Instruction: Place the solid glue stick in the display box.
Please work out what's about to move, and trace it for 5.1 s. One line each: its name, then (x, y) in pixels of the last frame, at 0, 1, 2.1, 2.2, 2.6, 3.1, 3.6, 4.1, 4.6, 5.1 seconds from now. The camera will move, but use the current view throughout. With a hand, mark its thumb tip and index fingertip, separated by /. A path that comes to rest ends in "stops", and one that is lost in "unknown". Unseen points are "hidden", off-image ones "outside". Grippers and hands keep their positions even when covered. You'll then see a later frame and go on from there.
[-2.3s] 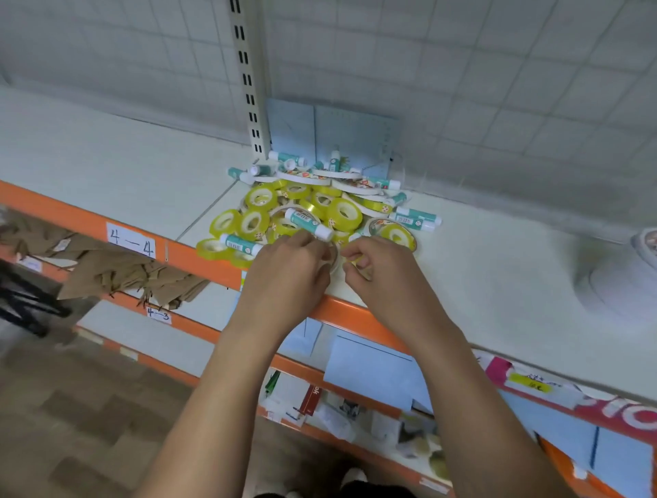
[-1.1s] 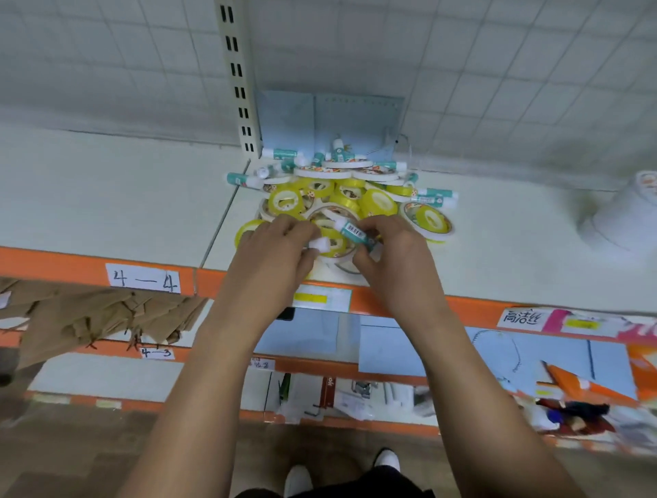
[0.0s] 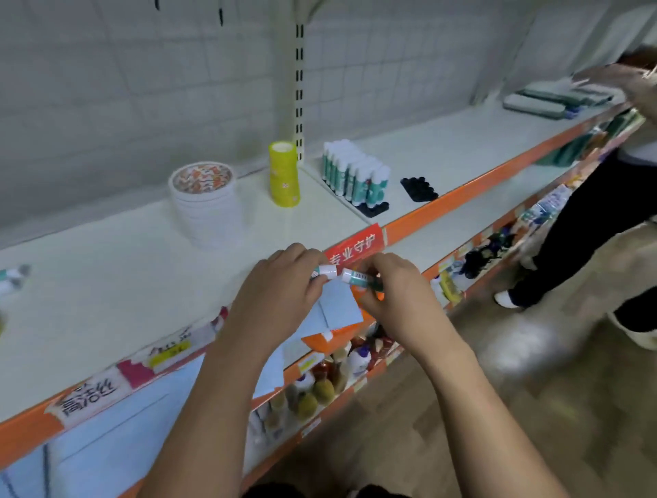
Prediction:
white and teal glue stick: (359, 278) (392, 206) (386, 181) (383, 181) stops
white and teal glue stick: (323, 271) (366, 212) (383, 216) (383, 216) (383, 216) (383, 216) (384, 216) (378, 208) (405, 175) (395, 182)
left hand: (325, 272)/(326, 257) (376, 217)/(373, 213) (385, 191)/(384, 175) (379, 187)/(379, 175) (374, 179)/(370, 171) (370, 183)/(364, 177) (376, 211)/(375, 210) (370, 212)/(369, 206) (382, 200)/(384, 198) (382, 206)/(382, 203)
right hand: (368, 289)/(366, 278) (394, 215)/(389, 206) (377, 199)/(380, 195) (375, 199)/(376, 195) (384, 204)/(371, 200) (386, 203)/(372, 200) (384, 207)/(377, 204) (380, 210)/(375, 206) (401, 171)/(403, 161) (391, 184)/(390, 174)

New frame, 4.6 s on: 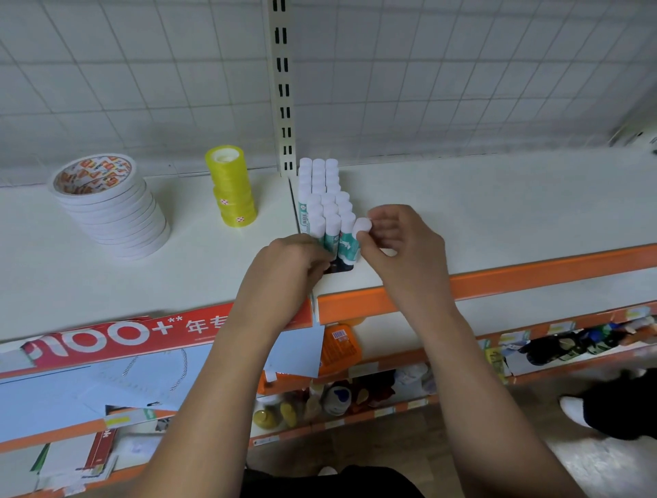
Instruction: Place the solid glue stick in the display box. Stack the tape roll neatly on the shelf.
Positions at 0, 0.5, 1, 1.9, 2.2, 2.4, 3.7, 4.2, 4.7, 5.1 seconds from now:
small yellow tape roll: hidden hidden hidden outside outside outside outside outside outside (87, 306)
small yellow tape roll: hidden hidden hidden outside outside outside outside outside outside (153, 311)
left hand: (325, 261)/(334, 257) (329, 267)/(339, 261) (333, 270)/(337, 263) outside outside outside outside outside outside (121, 316)/(135, 282)
right hand: (359, 231)/(369, 216) (346, 242)/(353, 228) (349, 241)/(356, 233) outside outside outside outside outside outside (155, 323)/(179, 278)

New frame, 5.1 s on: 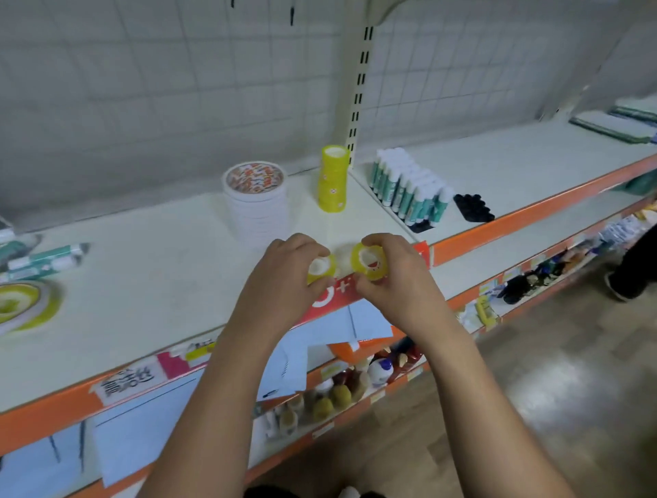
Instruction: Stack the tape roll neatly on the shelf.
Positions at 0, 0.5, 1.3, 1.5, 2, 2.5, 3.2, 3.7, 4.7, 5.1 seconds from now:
small yellow tape roll: (320, 267) (340, 237) (350, 234) (353, 237) (356, 234) (352, 223) stops
small yellow tape roll: (370, 260) (378, 229) (363, 216) (354, 227) (354, 224) (349, 213) stops
left hand: (331, 276)/(328, 250) (349, 248)/(345, 226) (350, 246)/(338, 215) (346, 246)/(330, 224) (350, 240)/(336, 236) (343, 229)/(331, 227) (184, 319)/(180, 326) outside outside outside
right hand: (358, 275)/(363, 240) (369, 242)/(371, 215) (356, 228)/(352, 199) (350, 242)/(343, 209) (364, 237)/(356, 212) (358, 229)/(349, 204) (207, 296)/(195, 293) outside outside outside

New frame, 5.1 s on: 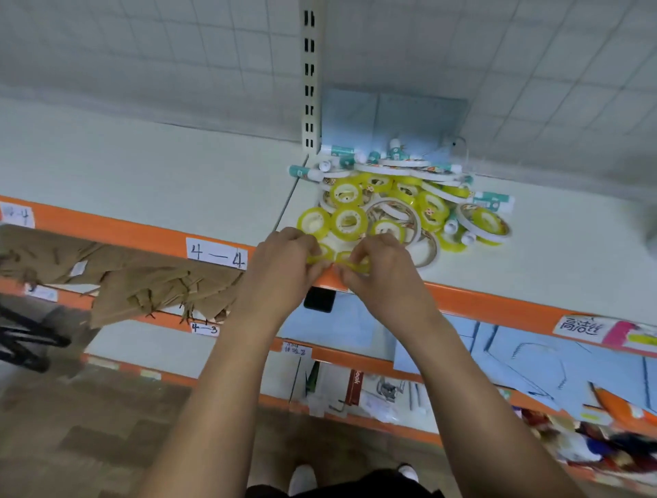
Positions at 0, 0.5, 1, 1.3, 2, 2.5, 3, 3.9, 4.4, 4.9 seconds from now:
small yellow tape roll: (319, 254) (393, 251) outside outside outside outside outside outside outside outside
small yellow tape roll: (352, 261) (447, 269) outside outside outside outside outside outside outside outside
left hand: (327, 263)/(315, 254) (403, 264)/(403, 219) outside outside outside outside outside outside outside outside
right hand: (338, 269)/(354, 263) (433, 283)/(448, 276) outside outside outside outside outside outside outside outside

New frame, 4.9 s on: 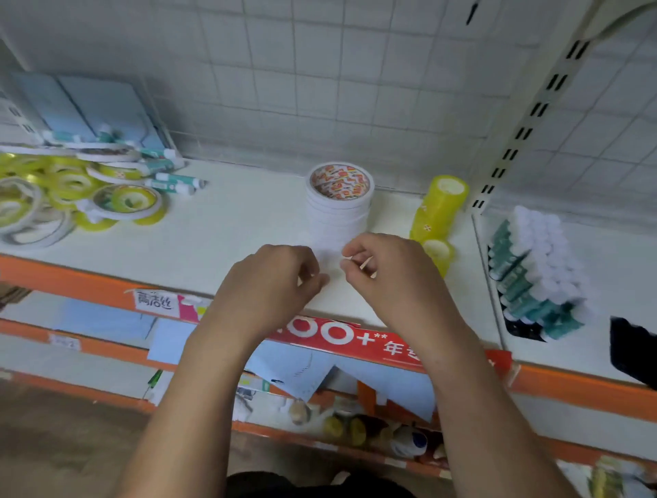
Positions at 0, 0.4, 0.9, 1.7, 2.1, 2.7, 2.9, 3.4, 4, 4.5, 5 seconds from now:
small yellow tape roll: hidden outside outside outside outside (98, 271) (205, 305) (360, 312) (406, 259) (433, 234) (442, 241)
small yellow tape roll: hidden outside outside outside outside (126, 301) (240, 342) (414, 351) (442, 268) (446, 248) (438, 255)
left hand: (327, 271)/(316, 275) (42, 279)/(42, 279) outside outside outside (82, 292)/(120, 256) (196, 327)/(225, 290) (361, 332)/(380, 295) (403, 269)/(418, 239) (431, 250)/(435, 215) (427, 264)/(424, 227)
right hand: (345, 261)/(342, 254) (72, 270)/(76, 249) outside outside outside (96, 302)/(132, 276) (212, 349)/(243, 318) (390, 356)/(414, 322) (423, 275)/(451, 239) (431, 267)/(454, 223) (438, 268)/(447, 250)

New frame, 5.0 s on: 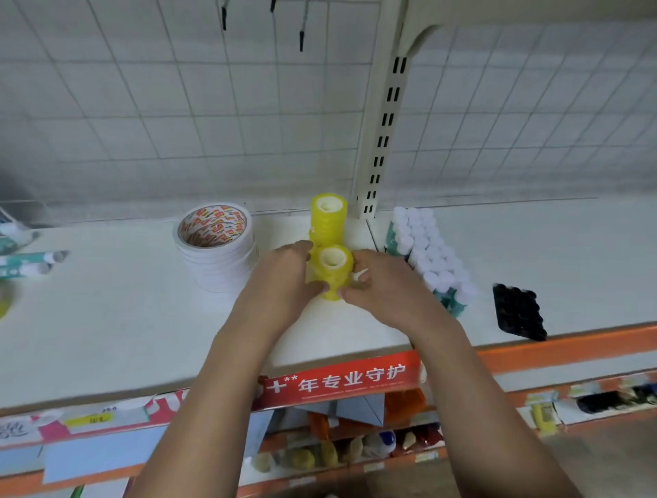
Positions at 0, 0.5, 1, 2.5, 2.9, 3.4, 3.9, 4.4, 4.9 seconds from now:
left hand: (325, 286)/(315, 249) (321, 279)/(310, 275) (325, 281)/(313, 277) (326, 279)/(321, 286) (303, 297)/(303, 298) outside outside outside outside
right hand: (335, 287)/(342, 266) (323, 290)/(332, 265) (328, 298)/(337, 283) (338, 287)/(345, 272) (331, 304)/(329, 299) outside outside outside outside

